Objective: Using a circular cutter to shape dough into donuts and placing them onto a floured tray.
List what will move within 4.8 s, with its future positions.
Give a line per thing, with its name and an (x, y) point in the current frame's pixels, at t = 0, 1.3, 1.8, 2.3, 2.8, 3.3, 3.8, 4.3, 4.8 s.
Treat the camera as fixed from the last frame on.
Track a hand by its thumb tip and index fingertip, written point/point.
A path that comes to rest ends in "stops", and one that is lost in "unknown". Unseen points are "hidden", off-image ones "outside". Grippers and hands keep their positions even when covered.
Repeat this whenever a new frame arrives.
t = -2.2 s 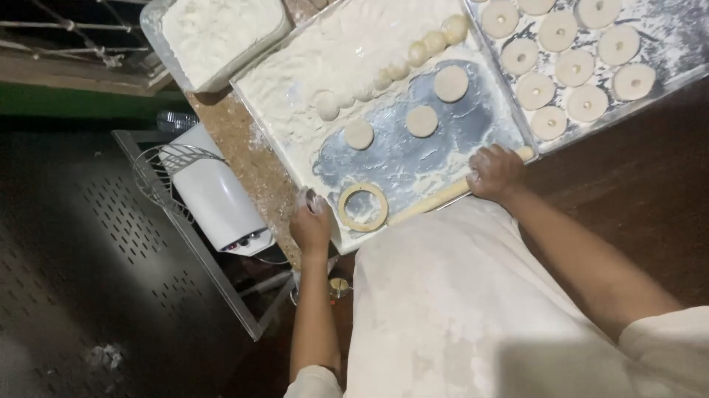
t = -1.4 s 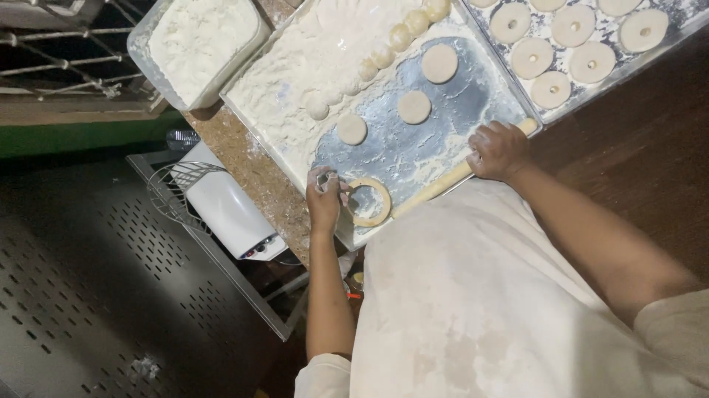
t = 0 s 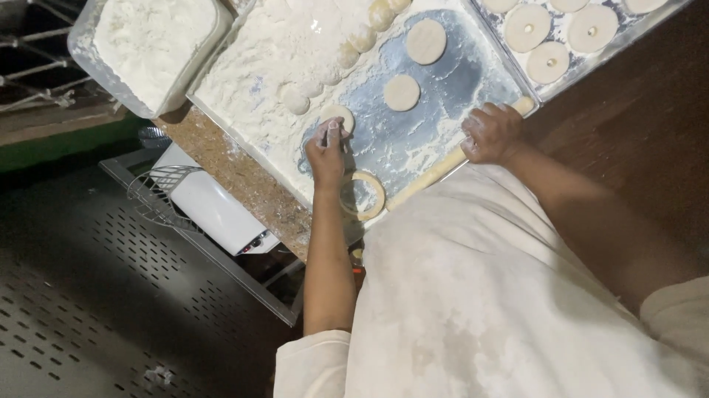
small metal hole cutter: (327, 130) (396, 98) (420, 55) (429, 46) (410, 119) hidden hidden hidden hidden
large dough disc: (425, 41) (425, 41) (425, 41) (425, 41) (425, 41) (424, 46) (428, 62) (471, 34) outside
medium dough disc: (401, 92) (401, 92) (401, 92) (401, 92) (401, 92) (403, 96) (399, 115) (394, 128) (399, 108)
left hand: (336, 125)/(343, 120) (412, 86)/(419, 90) (437, 42)/(443, 42) (446, 32)/(451, 39) (436, 99)/(439, 105) (418, 102)/(391, 87) (416, 115)/(411, 115) (398, 128)/(388, 120) (397, 109)/(396, 105)
right hand: (465, 131)/(471, 131) (472, 135)/(477, 130) (472, 138)/(479, 135) (473, 136)/(477, 133) (474, 129)/(481, 134) (445, 53)/(443, 8) (450, 75)/(442, 63) (498, 8)/(465, 6) outside

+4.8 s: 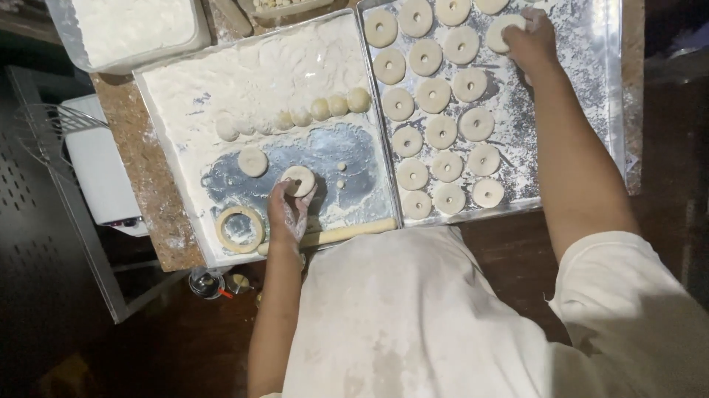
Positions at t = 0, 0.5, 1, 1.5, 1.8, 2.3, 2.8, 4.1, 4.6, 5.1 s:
medium dough disc: (297, 180) (302, 185) (374, 153) (520, 59) (537, 26) (530, 26) (538, 29) stops
small dough disc: (253, 163) (253, 163) (253, 163) (253, 163) (253, 163) (253, 163) (261, 163) (277, 196) (276, 185) (284, 165)
left hand: (289, 181)/(294, 178) (295, 185)/(299, 182) (362, 157)/(367, 136) (315, 175)/(317, 160) (309, 174)/(314, 162) (258, 179)/(256, 168) (270, 163)/(250, 162) (253, 201)/(265, 192) (254, 188)/(264, 186) (262, 169)/(275, 156)
right hand: (508, 33)/(522, 13) (488, 52)/(496, 28) (454, 82)/(421, 89) (560, 44)/(535, 42) (544, 32)/(569, 10) (529, 44)/(530, 22) (368, 182)/(357, 162) (309, 198)/(299, 188) unknown

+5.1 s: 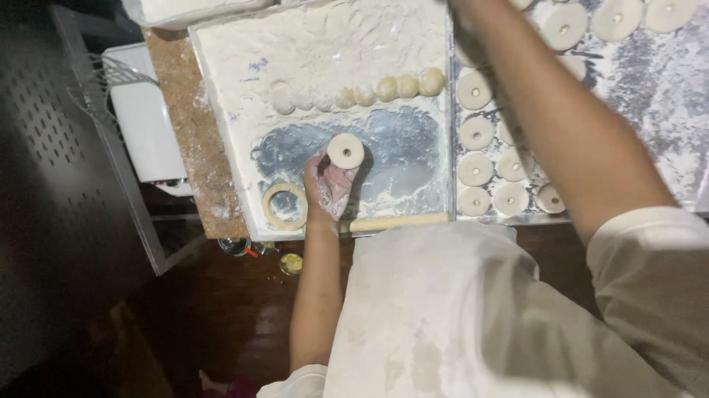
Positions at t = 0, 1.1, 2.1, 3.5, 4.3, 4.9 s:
small dough disc: (346, 150) outside outside stops
floured dough ball: (284, 102) (284, 102) (284, 102) (256, 97) (263, 117) (279, 136)
floured dough ball: (305, 101) (305, 101) (305, 101) (293, 43) (305, 101) (333, 156)
left hand: (324, 154)/(336, 139) (368, 147)/(369, 135) (340, 149)/(338, 137) (259, 99)/(260, 91) (259, 123)/(253, 108) (310, 121)/(300, 93)
right hand: outside outside (666, 48)/(692, 20) (276, 60)/(290, 36) (307, 104)/(298, 85) (334, 126)/(330, 99)

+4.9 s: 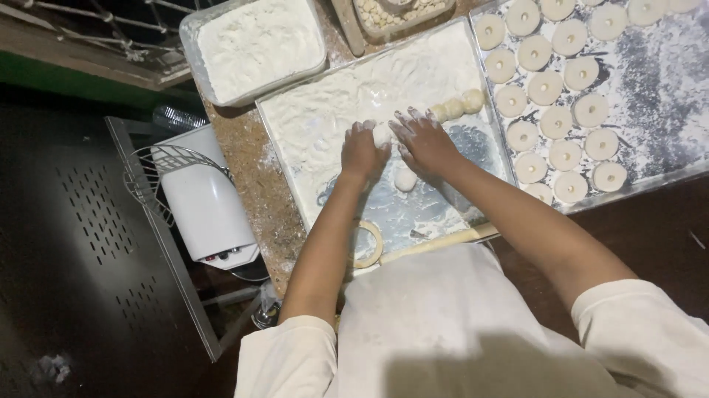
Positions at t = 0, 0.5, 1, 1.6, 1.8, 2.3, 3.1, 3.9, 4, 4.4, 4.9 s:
floured dough ball: (350, 172) (361, 184) (361, 184) (361, 184) (361, 184) (361, 184) (361, 184) (361, 184) (361, 184) (361, 184) (379, 195)
floured dough ball: (405, 178) (405, 178) (409, 190) (459, 179) (457, 184) (450, 177) (456, 180) (453, 175) stops
floured dough ball: (381, 135) (360, 131) (375, 146) (410, 182) (416, 192) (415, 186) (413, 191) (418, 189) stops
left hand: (389, 145)/(372, 126) (369, 140)/(356, 120) (382, 154)/(375, 136) (422, 199)/(412, 177) (424, 201)/(417, 179) (419, 199)/(417, 178) (420, 200)/(410, 174) (417, 200)/(419, 178) (419, 200)/(422, 177) (423, 204)/(409, 175) (397, 212)/(381, 183)
right hand: (403, 149)/(394, 127) (401, 150)/(395, 129) (413, 201)/(404, 183) (468, 199)/(458, 174) (465, 196)/(456, 173) (458, 192)/(447, 172) (463, 193)/(455, 169) (463, 187)/(452, 166) stops

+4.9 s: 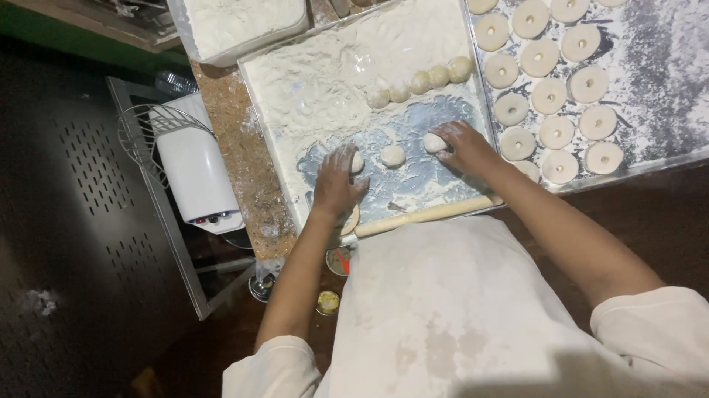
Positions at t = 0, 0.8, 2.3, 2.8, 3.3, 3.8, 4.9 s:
left hand: (366, 178)/(352, 148) (355, 180)/(355, 157) (394, 166)/(392, 140) (392, 170)/(394, 141) (396, 169)/(398, 141) (356, 182)/(351, 155) (361, 193)/(340, 156)
right hand: (441, 156)/(433, 132) (440, 157)/(431, 133) (440, 158)/(430, 134) (439, 158)/(430, 134) (442, 158)/(430, 135) (442, 157)/(427, 128) (456, 182)/(457, 149)

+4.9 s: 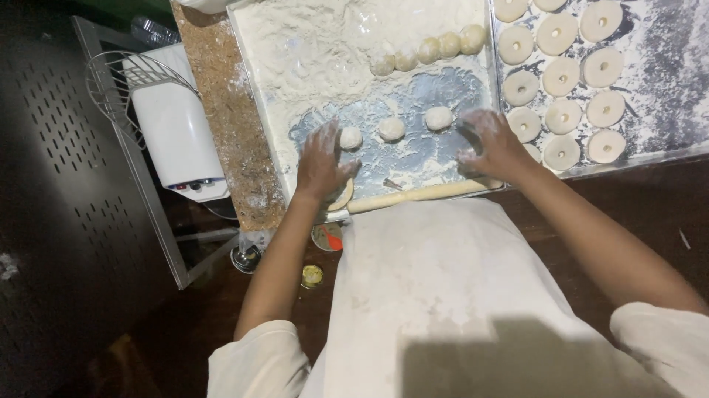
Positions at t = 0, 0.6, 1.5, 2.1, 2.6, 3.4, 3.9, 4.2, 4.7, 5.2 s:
wooden rolling pin: (423, 193) (408, 171) (400, 120) (394, 102) (401, 116) (404, 130) (407, 128) (406, 163) (414, 192) (414, 192)
left hand: (358, 168)/(338, 127) (361, 176)/(352, 182) (359, 111)/(342, 94) (369, 77)/(331, 46) (386, 109)/(345, 70) (393, 123)/(354, 88) (398, 134)/(358, 98) (376, 172)/(352, 137) (352, 138)/(346, 130) (336, 136)/(331, 132)
right hand: (458, 163)/(462, 128) (456, 175)/(465, 157) (435, 91)/(447, 80) (413, 72)/(444, 42) (418, 103)/(446, 59) (422, 120)/(449, 78) (426, 130)/(450, 85) (431, 164)/(446, 121) (399, 130)/(397, 115) (401, 136)/(397, 119)

